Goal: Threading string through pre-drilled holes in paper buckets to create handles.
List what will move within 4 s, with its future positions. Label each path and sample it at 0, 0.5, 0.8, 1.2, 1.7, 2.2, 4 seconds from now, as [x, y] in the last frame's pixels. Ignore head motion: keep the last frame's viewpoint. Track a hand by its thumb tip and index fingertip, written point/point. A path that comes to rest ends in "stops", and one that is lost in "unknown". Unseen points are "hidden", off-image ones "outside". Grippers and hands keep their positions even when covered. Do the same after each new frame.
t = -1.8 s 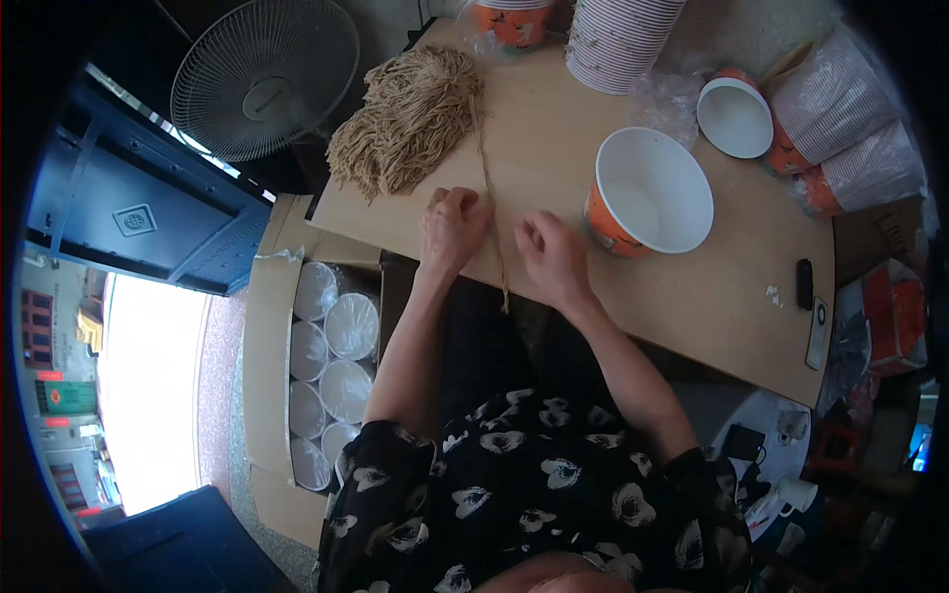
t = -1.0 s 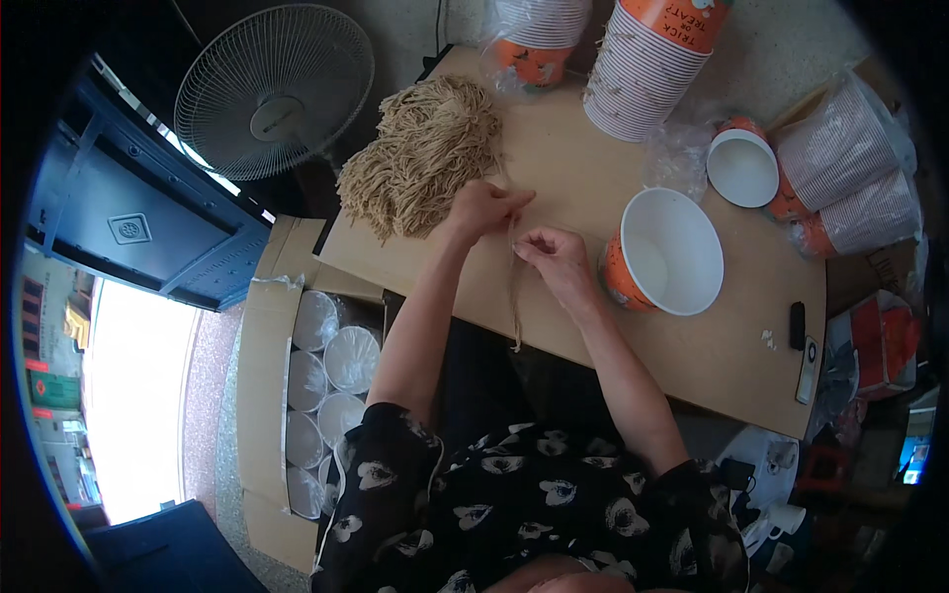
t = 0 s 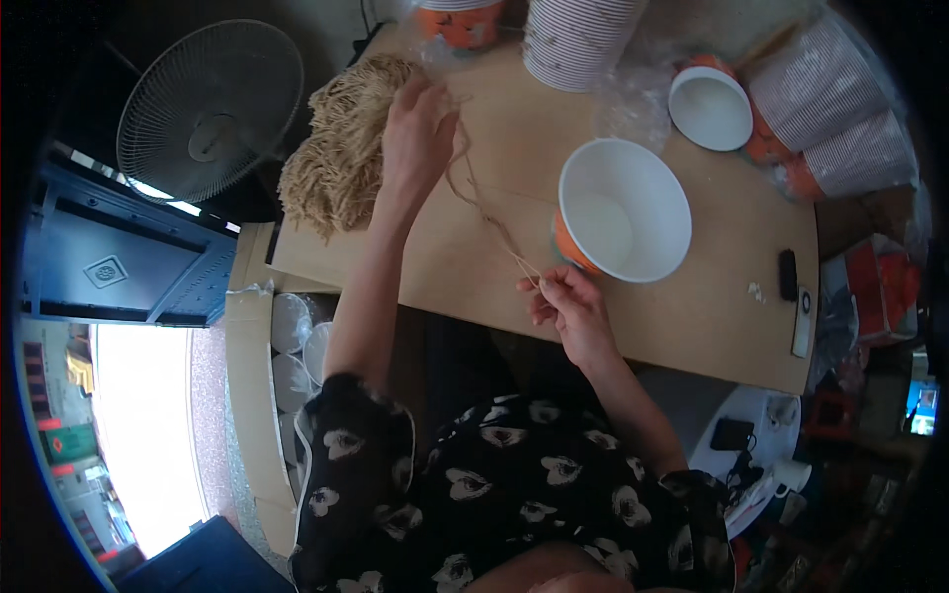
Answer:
tan twine string: [520, 265] [531, 319] [541, 373] [599, 396] [621, 402] [640, 395] [645, 324]
tan twine string: [472, 193] [478, 205] [459, 174] stops
left hand: [450, 114]/[443, 96] [519, 278]/[524, 273] [421, 188]/[432, 187] [565, 371]/[571, 335] [607, 406]/[610, 398] [575, 387]/[575, 386] [601, 279]/[635, 248]
right hand: [547, 280]/[541, 286] [547, 334]/[544, 339] [566, 386]/[565, 389] [598, 385]/[596, 385] [643, 393]/[639, 391] [682, 400]/[675, 399] [643, 332]/[646, 333]

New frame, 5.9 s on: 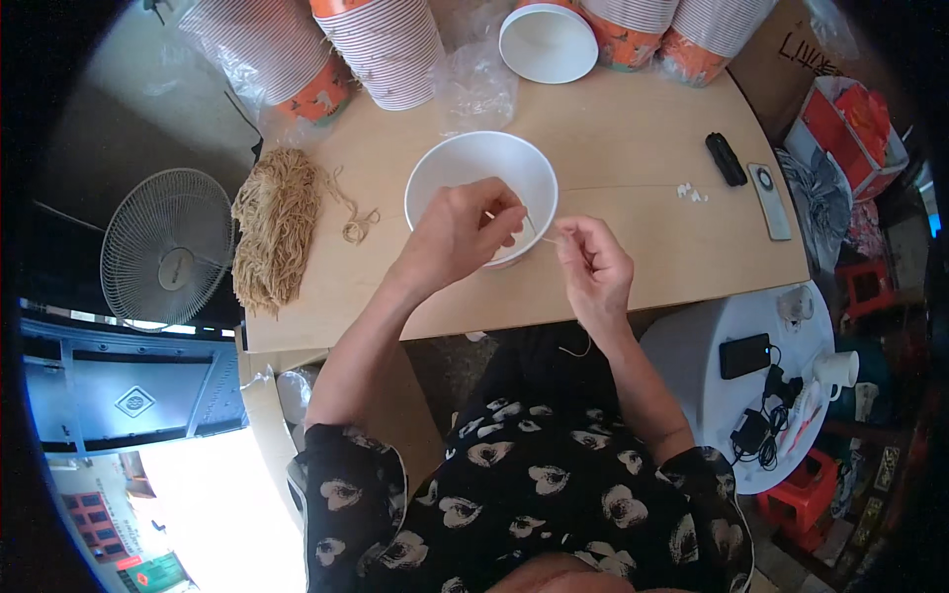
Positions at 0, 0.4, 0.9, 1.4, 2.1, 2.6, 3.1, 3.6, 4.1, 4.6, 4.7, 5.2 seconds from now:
orange paper bucket with white interior: [480, 185] [474, 192] [444, 203] [463, 222] [461, 230] [460, 230] [462, 235] [465, 237] stops
tan twine string: [560, 245] [587, 284] [589, 259] [594, 231] [581, 233] [578, 237] [565, 236] [561, 235] [564, 236] [565, 238] [562, 238] [564, 249]
left hand: [523, 223]/[519, 219] [554, 249]/[562, 193] [542, 217]/[541, 207] [558, 217]/[560, 219] [555, 239]/[565, 223] [553, 233]/[559, 228] [553, 230]/[556, 215] [553, 240]/[557, 229] [552, 246]/[559, 232] [551, 233]/[556, 232] [551, 236]/[556, 234] [554, 251]/[558, 246]
right hand: [554, 237]/[557, 231] [555, 226]/[550, 220] [551, 196]/[545, 196] [602, 237]/[599, 187] [582, 224]/[577, 218] [575, 243]/[574, 238] [567, 238]/[568, 248] [571, 233]/[572, 248] [578, 229]/[575, 251] [585, 233]/[567, 245] [577, 238]/[564, 238] [571, 247]/[567, 243]

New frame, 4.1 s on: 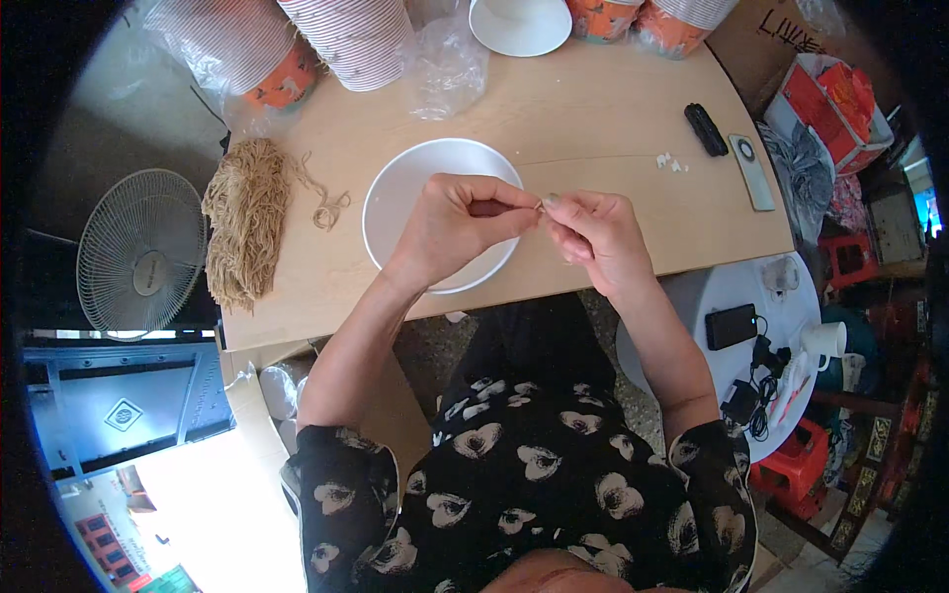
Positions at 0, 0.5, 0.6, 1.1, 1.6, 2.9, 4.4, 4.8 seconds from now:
orange paper bucket with white interior: [439, 213] [439, 215] [439, 216] [440, 218] [441, 220] [446, 217] [421, 204] [430, 188]
tan twine string: [540, 208] [540, 210] [537, 210] [539, 222] [537, 226] [538, 228] [551, 257] [531, 266]
left hand: [527, 219]/[533, 205] [525, 205]/[531, 205] [526, 208]/[531, 207] [529, 224]/[533, 218] [527, 227]/[530, 219] [528, 232]/[525, 225] [509, 258]/[509, 244] [462, 260]/[467, 246]
right hand: [553, 200]/[552, 223] [561, 204]/[543, 217] [553, 209]/[540, 210] [547, 219]/[543, 215] [547, 227]/[545, 227] [544, 224]/[538, 225] [593, 257]/[602, 258] [627, 297]/[625, 295]

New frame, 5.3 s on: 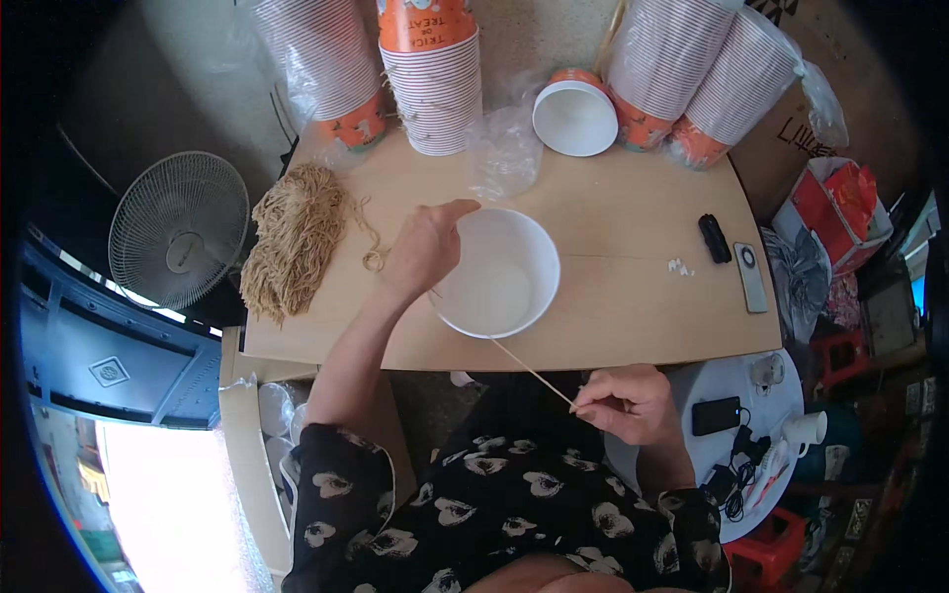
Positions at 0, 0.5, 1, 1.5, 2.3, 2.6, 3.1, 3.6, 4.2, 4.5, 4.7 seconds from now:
orange paper bucket with white interior: [494, 273] [448, 229] [448, 239] [448, 239] [448, 239] [448, 239] [449, 239] [447, 239] [460, 235] stops
tan twine string: [529, 371] [492, 315] [461, 297] [447, 307] [444, 296] [450, 293] [391, 254] [397, 255] [403, 246] stops
left hand: [452, 231]/[469, 206] [506, 247]/[527, 225] [484, 347]/[486, 336] [470, 348]/[470, 341] [506, 374]/[503, 339] [467, 356]/[469, 348] [426, 304]/[420, 296] [441, 303]/[435, 300] [444, 295]/[440, 293] stops
right hand: [578, 408]/[578, 404] [515, 346]/[511, 350] [535, 352]/[532, 351] [539, 355]/[540, 355] [517, 354]/[516, 358] [492, 349]/[497, 348] [467, 292]/[462, 281] [462, 294]/[458, 283] [463, 274]/[458, 267] [459, 280]/[450, 277] [454, 281]/[447, 279]

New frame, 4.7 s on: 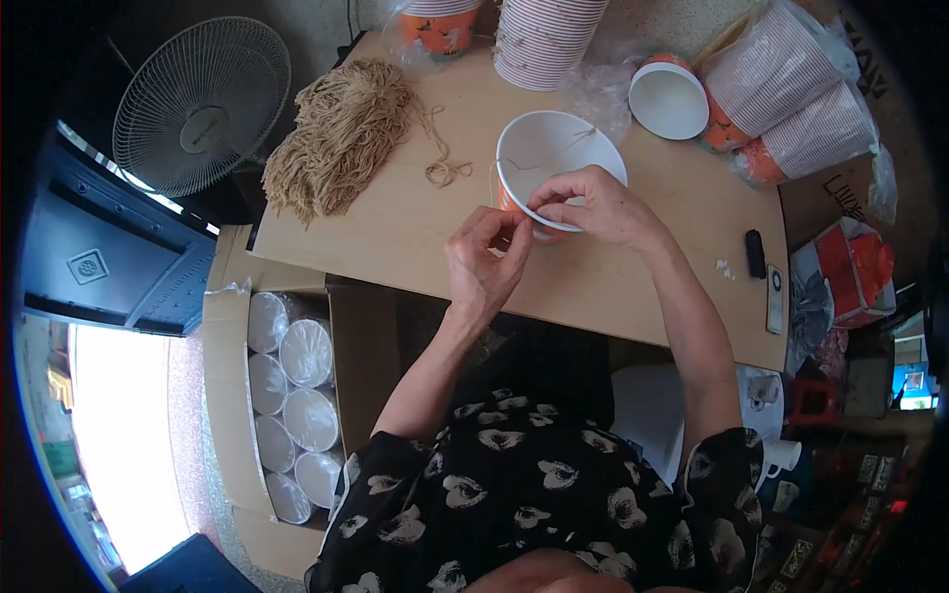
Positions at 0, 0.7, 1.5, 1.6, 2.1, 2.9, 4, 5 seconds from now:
tan twine string: [497, 163] [499, 169] [501, 167] [501, 165] [506, 174] [520, 185] [550, 172] [543, 169]
left hand: [527, 224]/[523, 223] [525, 225]/[520, 221] [526, 223]/[519, 217] [525, 223]/[518, 217] [524, 223]/[522, 217] [527, 150]/[529, 144] [530, 180]/[538, 177] [532, 179]/[537, 161]
right hand: [546, 215]/[534, 211] [541, 210]/[541, 207] [545, 206]/[546, 205] [547, 204]/[548, 205] [555, 204]/[535, 183] [540, 218]/[537, 211] [570, 171]/[560, 169] [549, 168]/[537, 173]

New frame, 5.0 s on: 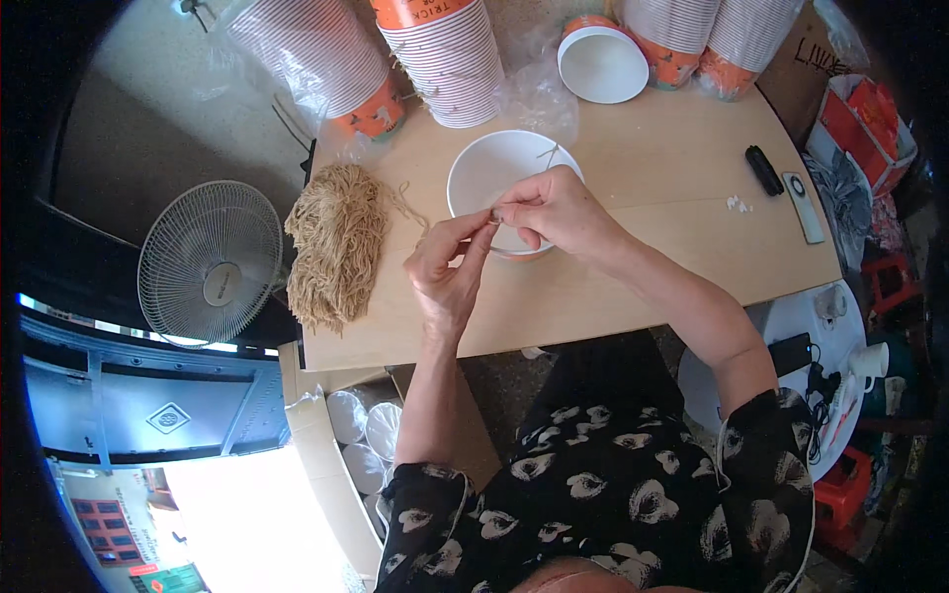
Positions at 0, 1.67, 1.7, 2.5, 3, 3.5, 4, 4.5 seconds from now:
orange paper bucket with white interior: [515, 193] [510, 208] [510, 208] [516, 206] [519, 211] [520, 214] [521, 218] [516, 221]
tan twine string: [495, 216] [505, 232] [504, 233] [512, 233] [516, 237] [510, 235] [505, 233] [517, 240]
left hand: [491, 230]/[486, 213] [489, 230]/[493, 231] [489, 229]/[494, 231] [503, 241]/[504, 231] [498, 240]/[502, 235] [502, 244]/[497, 238] [504, 252]/[499, 227] [499, 263]/[502, 216]
right hand: [500, 214]/[493, 222] [512, 237]/[512, 236] [512, 237]/[512, 236] [515, 228]/[511, 235] [522, 212]/[516, 215] [517, 235]/[510, 233] [520, 235]/[522, 241] [524, 224]/[524, 228]

